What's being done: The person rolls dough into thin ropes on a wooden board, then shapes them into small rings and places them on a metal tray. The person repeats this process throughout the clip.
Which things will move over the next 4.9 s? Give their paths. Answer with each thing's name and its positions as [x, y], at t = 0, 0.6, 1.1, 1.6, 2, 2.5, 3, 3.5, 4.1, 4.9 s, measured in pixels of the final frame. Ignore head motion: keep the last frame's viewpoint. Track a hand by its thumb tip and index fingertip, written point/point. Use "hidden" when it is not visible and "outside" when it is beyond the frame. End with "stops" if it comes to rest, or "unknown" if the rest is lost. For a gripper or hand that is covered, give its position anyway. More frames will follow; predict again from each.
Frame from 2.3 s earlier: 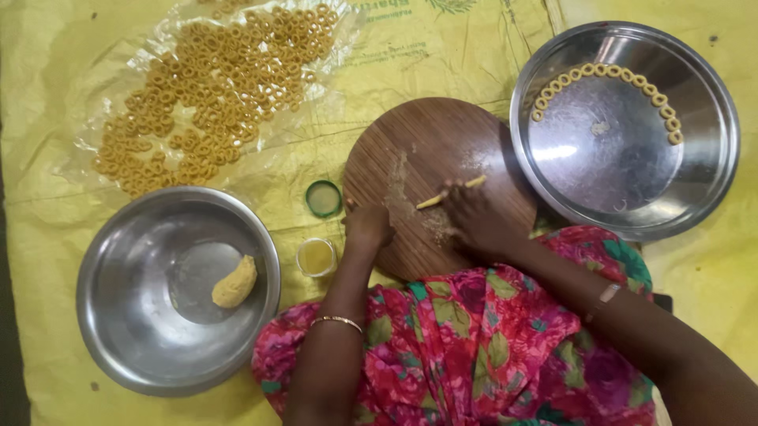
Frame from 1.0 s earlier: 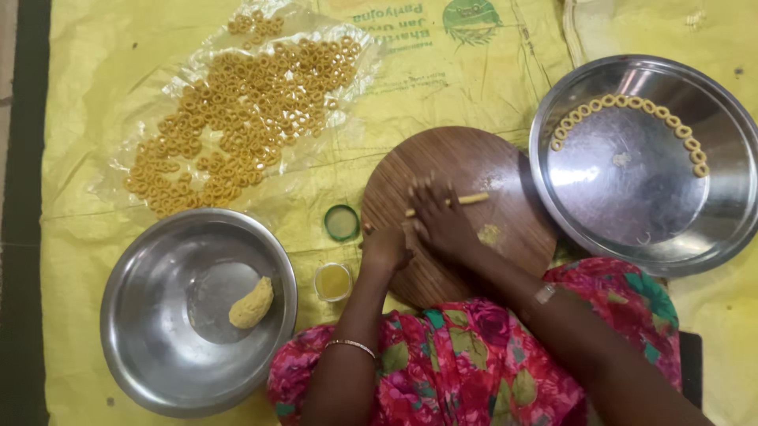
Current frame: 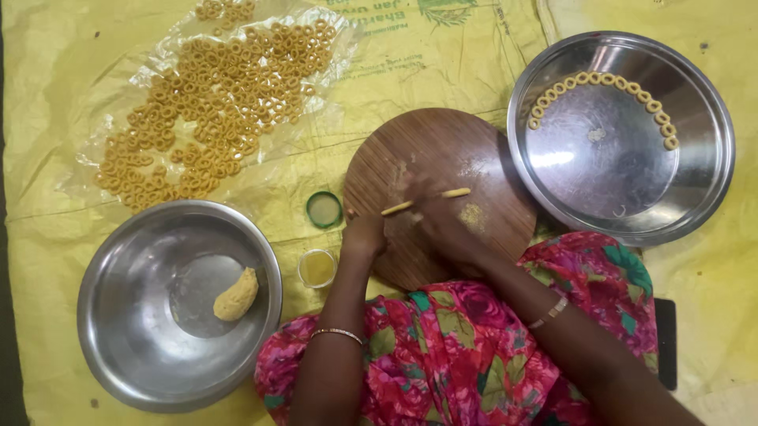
long yellow dough rope: [425, 200] [417, 167] [430, 183] [437, 182] [434, 177] [436, 189] [424, 158] [437, 191] [428, 175] [427, 172]
left hand: [388, 244]/[377, 232] [389, 241]/[377, 232] [383, 237]/[374, 228] [384, 236]/[374, 229] [382, 236]/[374, 231] [386, 237]/[374, 228] [387, 235]/[374, 224] [388, 234]/[376, 225] [379, 232]/[375, 225] [373, 230]/[378, 224]
right hand: [422, 222]/[411, 201] [412, 163]/[417, 125] [446, 202]/[449, 164] [458, 201]/[460, 161] [429, 199]/[435, 158] [441, 218]/[438, 181] [384, 165]/[394, 126] [414, 233]/[412, 197] [381, 205]/[379, 169] [378, 203]/[368, 172]

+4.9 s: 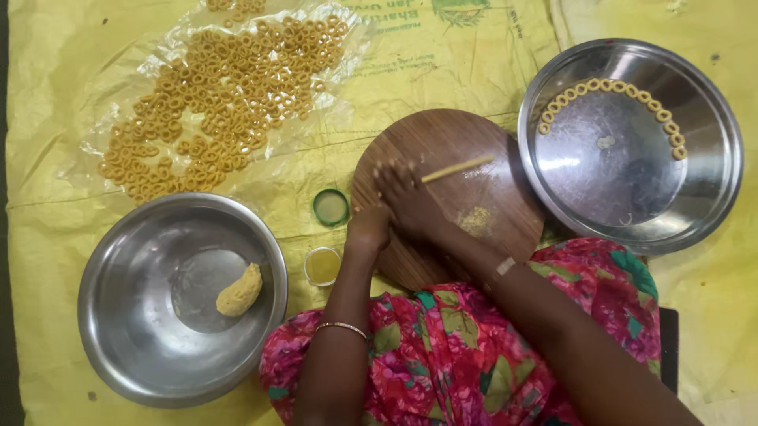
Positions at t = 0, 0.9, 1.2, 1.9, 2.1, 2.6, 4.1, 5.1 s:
long yellow dough rope: [436, 175] [446, 194] [436, 174] [436, 186] [444, 182] [450, 180] [446, 192] [443, 189]
left hand: [379, 231]/[384, 225] [386, 234]/[380, 222] [390, 234]/[380, 225] [390, 198]/[395, 192] [439, 181]/[439, 175] [446, 181]/[443, 177] [362, 157]/[353, 141] [383, 157]/[375, 141]
right hand: [385, 204]/[377, 172] [515, 182]/[513, 172] [455, 177]/[470, 144] [462, 189]/[455, 173] [452, 190]/[451, 181] [459, 186]/[458, 177] [483, 181]/[478, 174] [451, 222]/[454, 187]

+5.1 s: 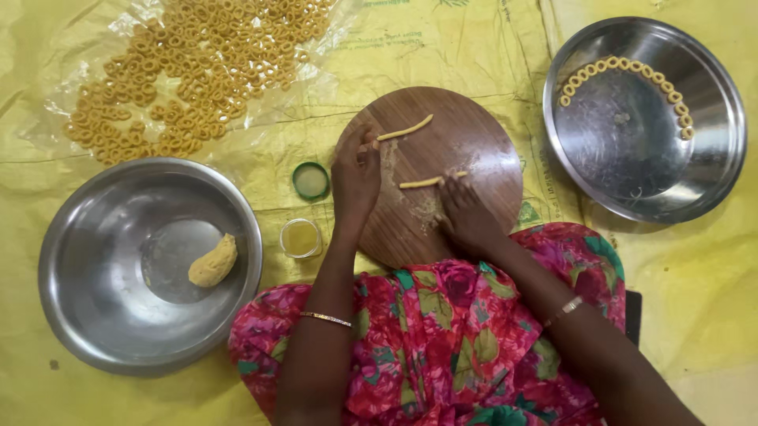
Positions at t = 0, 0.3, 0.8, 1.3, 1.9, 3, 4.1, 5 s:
long yellow dough rope: [434, 181] [427, 161] [424, 163] [430, 179] [423, 180] [413, 172] [409, 167] [414, 189]
left hand: [376, 143]/[369, 126] [374, 143]/[367, 125] [374, 141]/[367, 123] [370, 139]/[364, 121] [365, 137]/[362, 118] [362, 136]/[357, 117] [352, 137]/[348, 121] [354, 136]/[350, 120]
right hand: [439, 215]/[444, 180] [424, 174]/[437, 141] [417, 181]/[429, 144] [424, 213]/[425, 181] [404, 216]/[410, 181] [382, 210]/[382, 175] [365, 201]/[362, 174] [374, 233]/[369, 200]

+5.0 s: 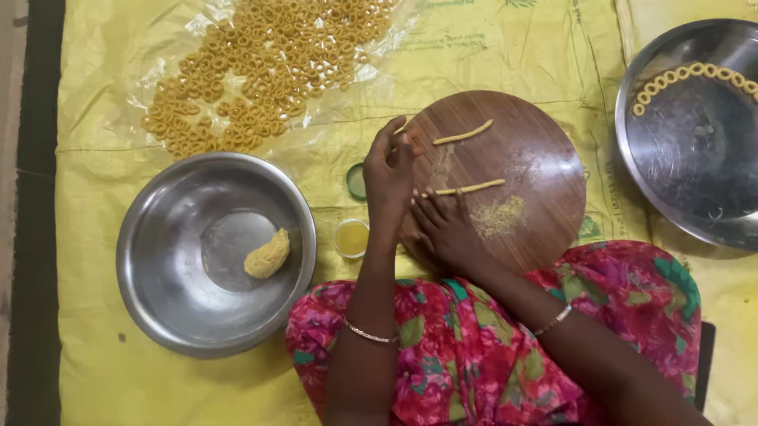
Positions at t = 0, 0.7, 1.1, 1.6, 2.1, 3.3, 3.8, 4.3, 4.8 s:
long yellow dough rope: [459, 191] [454, 169] [454, 176] [455, 179] [456, 172] [469, 187] [473, 187] [478, 184] [481, 185]
right hand: [418, 234]/[413, 200] [409, 193]/[412, 158] [411, 207]/[414, 172] [418, 210]/[420, 175] [423, 202]/[425, 168] [447, 222]/[456, 187] [458, 224]/[466, 188] [462, 219]/[476, 183] [470, 219]/[483, 183]

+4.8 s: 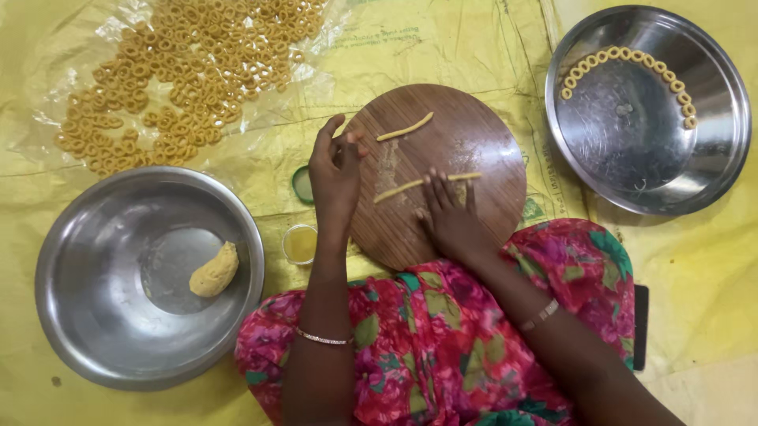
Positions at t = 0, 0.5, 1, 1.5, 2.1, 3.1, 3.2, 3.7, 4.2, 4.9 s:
long yellow dough rope: [426, 181] [426, 179] [433, 173] [431, 171] [437, 171] [440, 169] [440, 177] [438, 167] [440, 161] [408, 172]
left hand: [351, 137]/[342, 119] [349, 140]/[341, 121] [357, 141]/[348, 123] [353, 144]/[345, 127] [350, 145]/[341, 129] [351, 144]/[341, 130] [352, 145]/[343, 130] [379, 178]/[369, 159] [386, 174]/[382, 169] [356, 177]/[346, 168]
right hand: [419, 215]/[429, 178] [423, 207]/[433, 171] [433, 197]/[445, 159] [434, 186]/[447, 152] [445, 190]/[457, 156] [457, 190]/[469, 156] [458, 213]/[468, 176] [490, 160]/[484, 142] [492, 157]/[493, 149] [405, 197]/[411, 158]

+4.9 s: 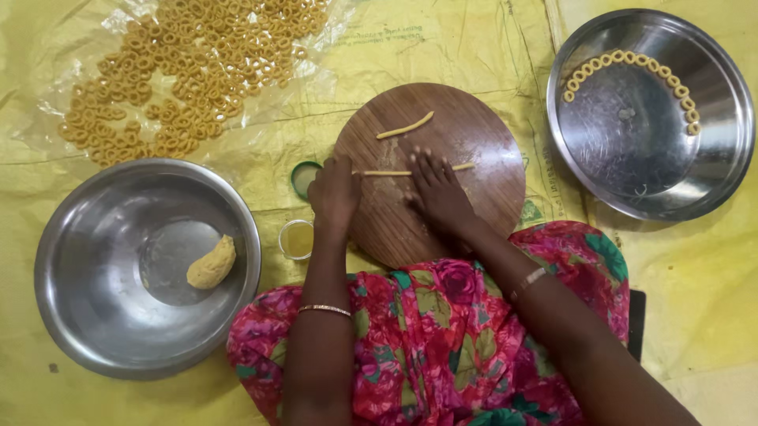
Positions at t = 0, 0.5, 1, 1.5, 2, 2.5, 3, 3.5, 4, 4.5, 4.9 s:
long yellow dough rope: [410, 173] [415, 178] [411, 178] [413, 176] [417, 175] [422, 174] [427, 172] [428, 173] [440, 179] [442, 178] [412, 184]
left hand: [357, 176]/[347, 168] [366, 171]/[353, 162] [368, 178]/[353, 163] [372, 184]/[359, 166] [375, 182]/[361, 167] [378, 182]/[364, 168] [377, 184]/[366, 170] [379, 194]/[370, 160] [376, 182]/[377, 178] [380, 181]/[381, 176] [344, 181]/[345, 185]
right hand: [405, 197]/[412, 158] [414, 202]/[428, 164] [414, 197]/[429, 162] [431, 191]/[443, 157] [442, 189]/[458, 155] [453, 191]/[471, 156] [461, 189]/[481, 156] [488, 178]/[488, 152] [504, 174]/[504, 170] [508, 172]/[507, 163] [479, 177]/[469, 172]

